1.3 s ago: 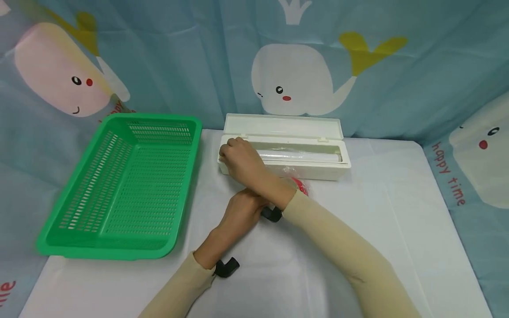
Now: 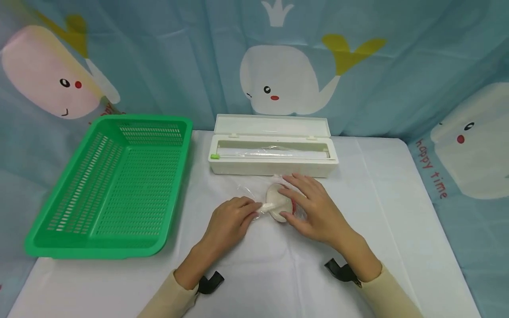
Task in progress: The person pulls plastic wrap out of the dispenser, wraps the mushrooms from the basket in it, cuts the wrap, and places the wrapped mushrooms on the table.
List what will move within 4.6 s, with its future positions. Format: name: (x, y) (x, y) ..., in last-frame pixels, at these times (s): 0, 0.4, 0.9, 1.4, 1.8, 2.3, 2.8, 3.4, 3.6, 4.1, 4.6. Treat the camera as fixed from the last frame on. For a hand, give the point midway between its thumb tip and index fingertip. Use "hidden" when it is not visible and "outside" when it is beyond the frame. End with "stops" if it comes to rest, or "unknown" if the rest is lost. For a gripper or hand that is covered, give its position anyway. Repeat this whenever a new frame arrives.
red-capped toy mushroom: (278, 202) (274, 200) (274, 201) (281, 201) (280, 199) (281, 193) (283, 181) (282, 189) (284, 190) (289, 183) (267, 189)
clear plastic wrap sheet: (266, 196) (264, 195) (267, 194) (277, 199) (274, 200) (278, 196) (281, 184) (281, 191) (281, 194) (285, 187) (266, 190)
left hand: (254, 211) (253, 209) (249, 206) (254, 205) (252, 204) (255, 199) (256, 191) (273, 205) (275, 208) (267, 186) (247, 176)
right hand: (276, 204) (273, 212) (273, 204) (283, 194) (278, 196) (276, 196) (280, 179) (275, 182) (274, 184) (285, 174) (266, 185)

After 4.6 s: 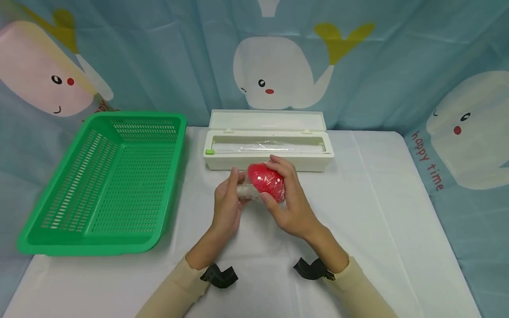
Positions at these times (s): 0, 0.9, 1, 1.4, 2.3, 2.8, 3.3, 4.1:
red-capped toy mushroom: (262, 184) (265, 185) (265, 185) (269, 187) (274, 185) (276, 184) (270, 193) hidden
clear plastic wrap sheet: (261, 185) (265, 186) (265, 186) (268, 188) (271, 186) (274, 187) (270, 194) hidden
left hand: (242, 171) (257, 196) (257, 196) (258, 201) (262, 201) (263, 204) (255, 205) unknown
right hand: (261, 179) (256, 179) (256, 179) (260, 181) (263, 178) (266, 177) (257, 191) unknown

